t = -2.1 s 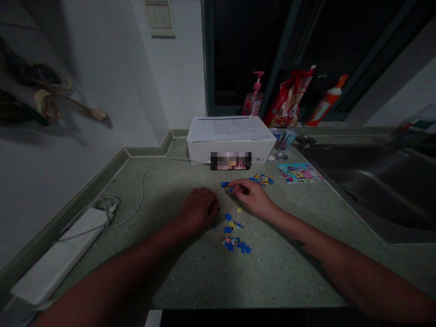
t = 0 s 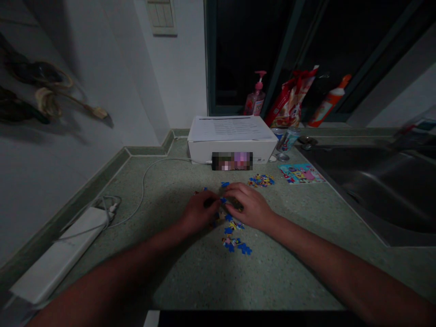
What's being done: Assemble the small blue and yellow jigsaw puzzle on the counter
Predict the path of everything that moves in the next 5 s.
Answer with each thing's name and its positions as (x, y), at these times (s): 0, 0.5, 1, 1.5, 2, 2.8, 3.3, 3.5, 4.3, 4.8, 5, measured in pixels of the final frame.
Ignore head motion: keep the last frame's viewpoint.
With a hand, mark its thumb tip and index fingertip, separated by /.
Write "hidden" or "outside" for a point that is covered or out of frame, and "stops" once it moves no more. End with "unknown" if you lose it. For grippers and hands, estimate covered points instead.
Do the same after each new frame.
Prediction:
blue puzzle piece: (223, 201) (225, 199) (223, 201) (223, 202) (223, 201) (222, 202) (223, 201) (223, 201) (223, 201) (223, 200) (217, 193)
left hand: (220, 201)/(220, 206) (219, 200)/(221, 204) (220, 200)/(220, 205) (219, 200)/(221, 204) (219, 201)/(221, 201) (218, 202)/(221, 198) (220, 202)/(223, 200) (220, 201)/(223, 200) (221, 204)/(223, 202) (222, 202)/(226, 202) (218, 196)/(221, 196)
right hand: (226, 205)/(220, 200) (227, 203)/(222, 198) (226, 204)/(223, 202) (228, 204)/(225, 204) (228, 204)/(225, 205) (227, 204)/(223, 202) (225, 203)/(225, 202) (226, 202)/(225, 201) (228, 201)/(228, 203) (226, 198)/(228, 201) (232, 190)/(230, 192)

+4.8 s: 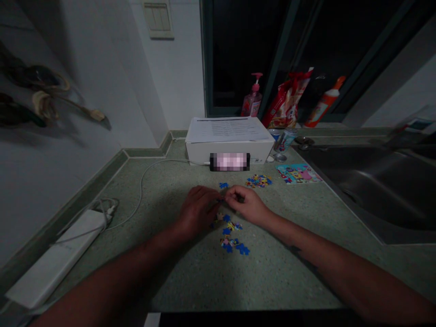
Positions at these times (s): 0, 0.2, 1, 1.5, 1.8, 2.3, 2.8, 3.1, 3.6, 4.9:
blue puzzle piece: (221, 201) (215, 194) (216, 188) (216, 185) (216, 185) (215, 185) (217, 185) hidden hidden hidden
left hand: (220, 203)/(224, 202) (216, 196)/(219, 196) (212, 187)/(216, 187) (214, 187)/(216, 181) (213, 186)/(217, 181) (213, 186)/(217, 182) (217, 187)/(218, 184) (220, 191)/(224, 191) (222, 192)/(224, 191) (221, 192)/(224, 195)
right hand: (224, 198)/(225, 201) (229, 191)/(228, 193) (230, 191)/(224, 188) (230, 191)/(224, 188) (230, 191)/(224, 188) (230, 191)/(225, 188) (230, 190)/(224, 186) (229, 192)/(226, 192) (227, 194)/(226, 189) (229, 193)/(226, 194)

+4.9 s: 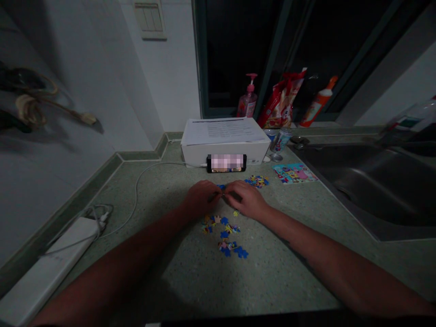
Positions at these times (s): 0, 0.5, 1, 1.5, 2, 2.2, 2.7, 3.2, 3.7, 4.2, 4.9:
left hand: (218, 194)/(221, 197) (218, 194)/(221, 195) (216, 192)/(219, 195) (216, 192)/(219, 194) (215, 193)/(222, 193) (216, 194)/(225, 196) (216, 194)/(222, 194) (216, 195)/(223, 194) (217, 190)/(220, 187) (214, 191)/(219, 189) (216, 208)/(220, 207)
right hand: (226, 195)/(223, 196) (227, 195)/(224, 196) (225, 195)/(224, 195) (229, 191)/(226, 192) (232, 188)/(227, 188) (232, 188)/(227, 188) (232, 187)/(226, 186) (233, 187)/(227, 185) (228, 192)/(222, 190) (228, 192)/(222, 191) (232, 190)/(227, 189)

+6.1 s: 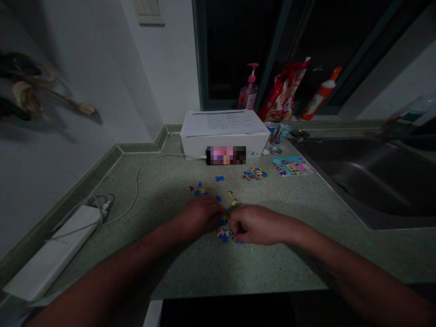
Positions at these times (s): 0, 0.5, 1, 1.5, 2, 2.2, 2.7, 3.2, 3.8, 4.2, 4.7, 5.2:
blue puzzle piece: hidden (229, 200) (224, 204) (220, 199) (221, 199) (221, 198) (221, 199) (221, 201) (225, 179) (224, 179) (229, 178) (229, 179)
left hand: (219, 215)/(224, 223) (220, 213)/(221, 220) (220, 204)/(222, 205) (218, 201)/(224, 198) (216, 198)/(218, 199) (216, 198)/(216, 199) (218, 197)/(218, 199) (216, 195)/(222, 196) (221, 194)/(222, 183) (223, 197)/(224, 184) (222, 197)/(223, 184) (220, 194)/(222, 183)
right hand: (240, 238)/(239, 238) (231, 200)/(228, 200) (225, 202)/(224, 201) (223, 206)/(223, 200) (225, 204)/(221, 201) (226, 203)/(221, 200) (225, 204)/(219, 199) (227, 202)/(219, 202) (231, 179)/(227, 178) (230, 179)/(226, 180) (233, 180)/(228, 181) (234, 181)/(227, 183)

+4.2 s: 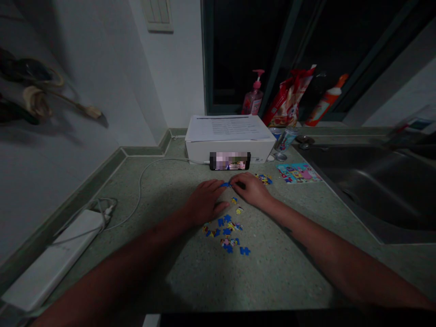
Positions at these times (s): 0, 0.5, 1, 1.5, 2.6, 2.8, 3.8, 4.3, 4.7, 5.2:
blue puzzle piece: (245, 251) (245, 251) (245, 251) (245, 251) (244, 253) (245, 255) (224, 200) (223, 202) stops
left hand: (227, 204)/(228, 190) (226, 204)/(227, 190) (224, 201)/(226, 189) (246, 263)/(244, 251) (240, 255)/(243, 255) (240, 256)/(243, 255) (222, 201)/(221, 196) (221, 200)/(218, 193) stops
right hand: (234, 185)/(230, 186) (237, 186)/(232, 187) (238, 187)/(231, 189) (241, 181)/(235, 181) (242, 181)/(235, 181) (242, 181)/(235, 181) (227, 203)/(220, 201) (226, 204)/(218, 201) stops

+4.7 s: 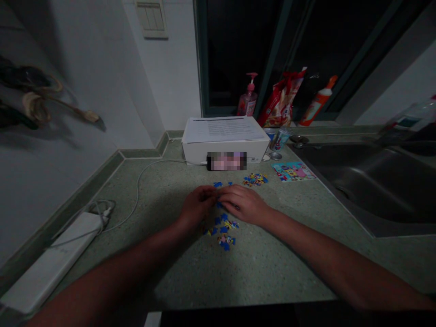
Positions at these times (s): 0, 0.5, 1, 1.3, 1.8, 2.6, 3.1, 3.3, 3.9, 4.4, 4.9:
blue puzzle piece: (219, 203) (218, 203) (223, 188) (224, 185) stops
left hand: (217, 198)/(215, 191) (217, 198)/(214, 190) (215, 194)/(217, 191) (221, 201)/(223, 191) (221, 201)/(223, 191) (211, 195)/(215, 190) (208, 195)/(213, 194) (206, 195)/(212, 195) (213, 197)/(219, 195) (210, 197)/(215, 200) (215, 223)/(217, 224)
right hand: (223, 203)/(216, 204) (223, 203)/(215, 204) (228, 191)/(222, 191) (229, 185)/(224, 185) (227, 185)/(221, 187) (240, 183)/(228, 179) (237, 185)/(230, 183) stops

